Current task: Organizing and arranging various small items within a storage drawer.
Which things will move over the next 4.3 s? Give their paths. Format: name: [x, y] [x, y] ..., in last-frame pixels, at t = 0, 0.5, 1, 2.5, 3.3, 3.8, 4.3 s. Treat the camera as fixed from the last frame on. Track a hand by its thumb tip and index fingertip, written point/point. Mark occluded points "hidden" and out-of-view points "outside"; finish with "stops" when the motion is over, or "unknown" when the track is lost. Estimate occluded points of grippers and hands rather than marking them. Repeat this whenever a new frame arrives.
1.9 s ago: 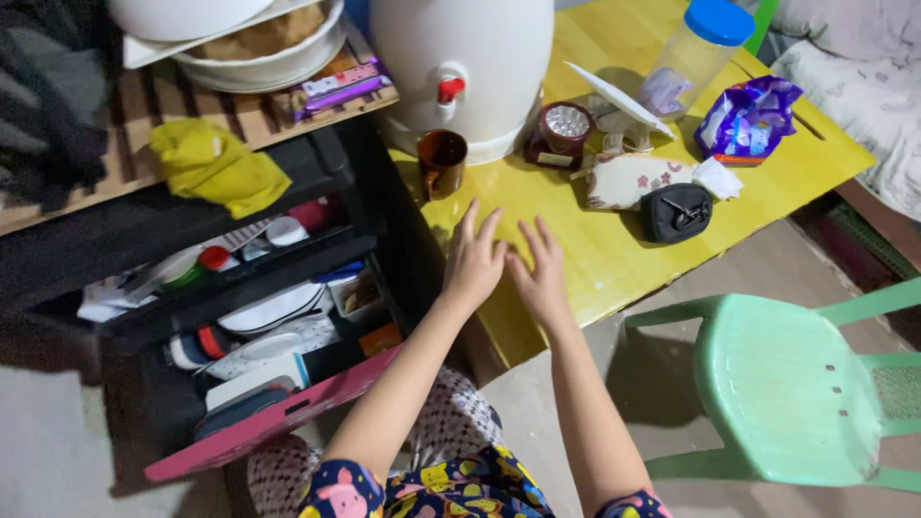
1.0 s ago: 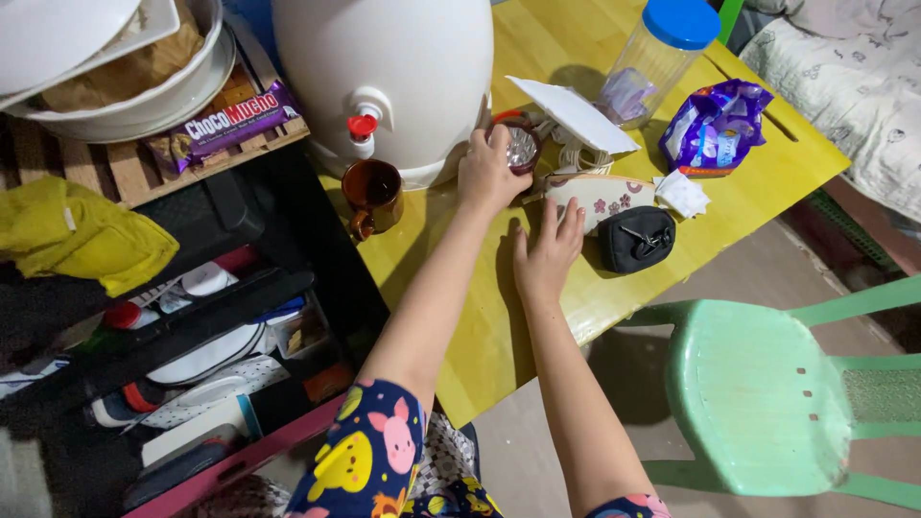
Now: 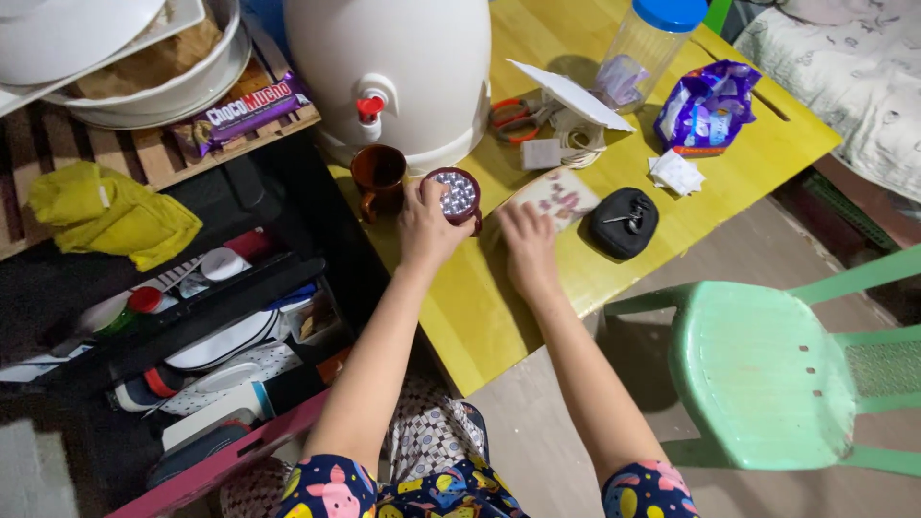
cream floral pouch: [551, 201] [532, 227] [540, 222] [522, 232] stops
small black zip case: [622, 223] [623, 218] [627, 218] [232, 377] [310, 354] [315, 344] [325, 334]
left hand: [472, 218]/[442, 186] [483, 224]/[462, 194] [532, 272]/[538, 242] [250, 363]/[236, 354] [323, 359]/[319, 336] [322, 344]/[316, 322] [327, 323]/[312, 307]
right hand: [520, 245]/[504, 208] [578, 228]/[626, 199] [612, 231]/[638, 222] [317, 411]/[323, 394] [349, 359]/[344, 346] [362, 360]/[355, 338] [363, 356]/[356, 334]

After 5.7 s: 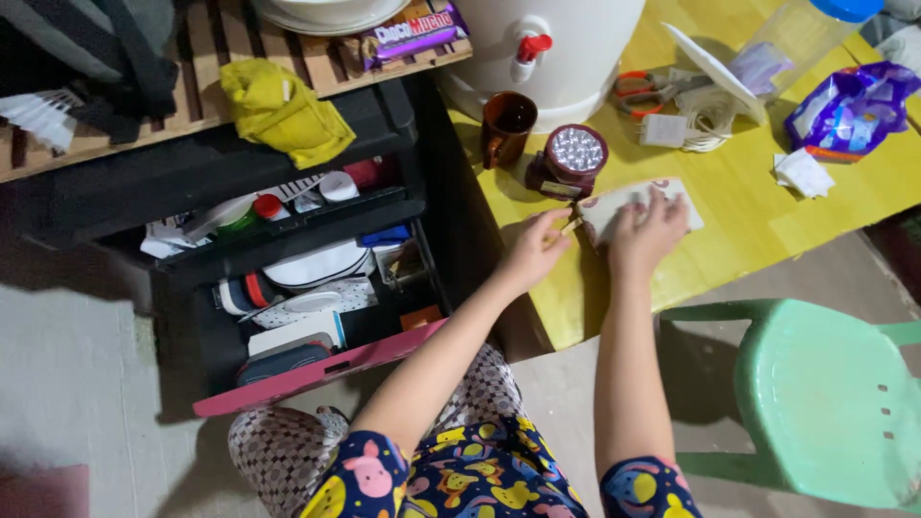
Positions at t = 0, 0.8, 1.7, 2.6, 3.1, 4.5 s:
cream floral pouch: [639, 211] [568, 258] [343, 296] [371, 322] [368, 293] [385, 293]
left hand: [567, 239]/[566, 215] [543, 261]/[526, 228] [341, 314]/[325, 292] [359, 322]/[362, 316] [349, 296]/[352, 291] [378, 296]/[373, 295]
right hand: [624, 208]/[647, 190] [588, 246]/[623, 230] [403, 300]/[399, 292] [421, 299]/[397, 271] [424, 309]/[407, 297] [417, 293]/[410, 282]

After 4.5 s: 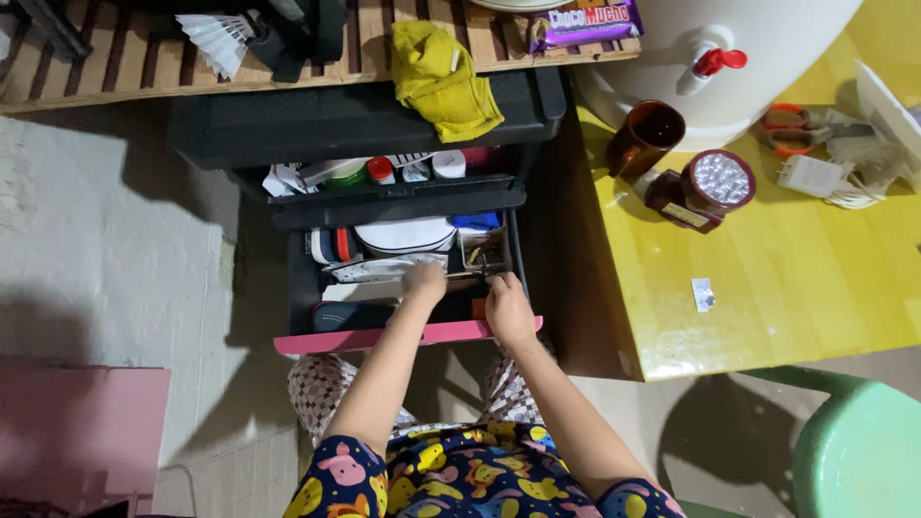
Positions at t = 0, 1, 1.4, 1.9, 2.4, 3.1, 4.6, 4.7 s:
maroon LED flashlight: [705, 189] [703, 193] [702, 203] [636, 228] [436, 260] [451, 293] [439, 295] [439, 295]
left hand: [443, 278]/[438, 275] [665, 217]/[662, 172] [668, 208]/[668, 187] [615, 241]/[600, 201] [425, 250]/[422, 244] [454, 285]/[433, 270] [560, 222]/[559, 224] [579, 221]/[581, 209]
right hand: [493, 289]/[488, 276] [702, 218]/[761, 209] [728, 221]/[740, 212] [669, 241]/[674, 231] [491, 266]/[491, 250] [476, 295]/[479, 284] [562, 239]/[568, 218] [590, 235]/[587, 223]

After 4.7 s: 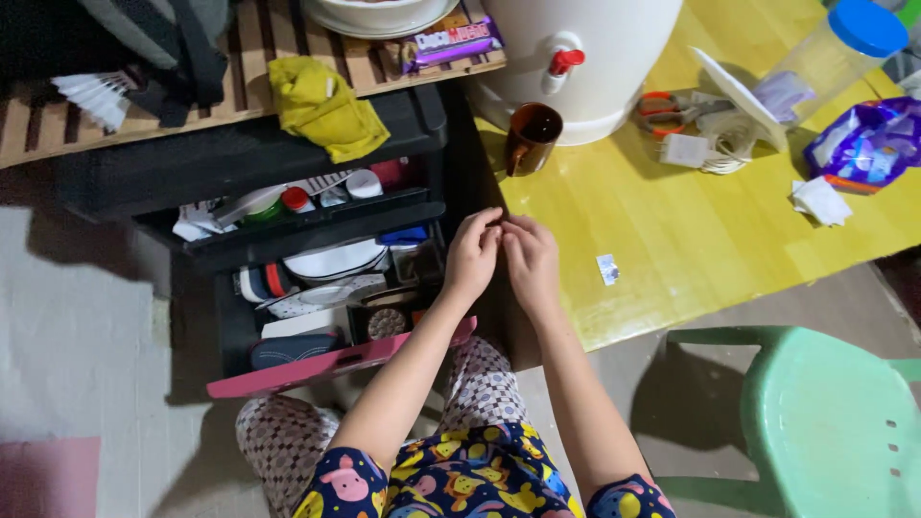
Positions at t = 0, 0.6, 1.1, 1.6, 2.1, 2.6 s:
brown mug: [531, 138] [531, 138] [543, 132] [583, 138] stops
left hand: [497, 225]/[498, 214] [567, 223]/[558, 182] [540, 165]/[498, 137] [570, 168]/[556, 143] [536, 219]/[533, 198] [347, 319]/[314, 298]
right hand: [509, 237]/[506, 225] [575, 220]/[603, 190] [625, 215]/[639, 195] [638, 222]/[637, 209] [568, 222]/[560, 213] [452, 354]/[432, 289]

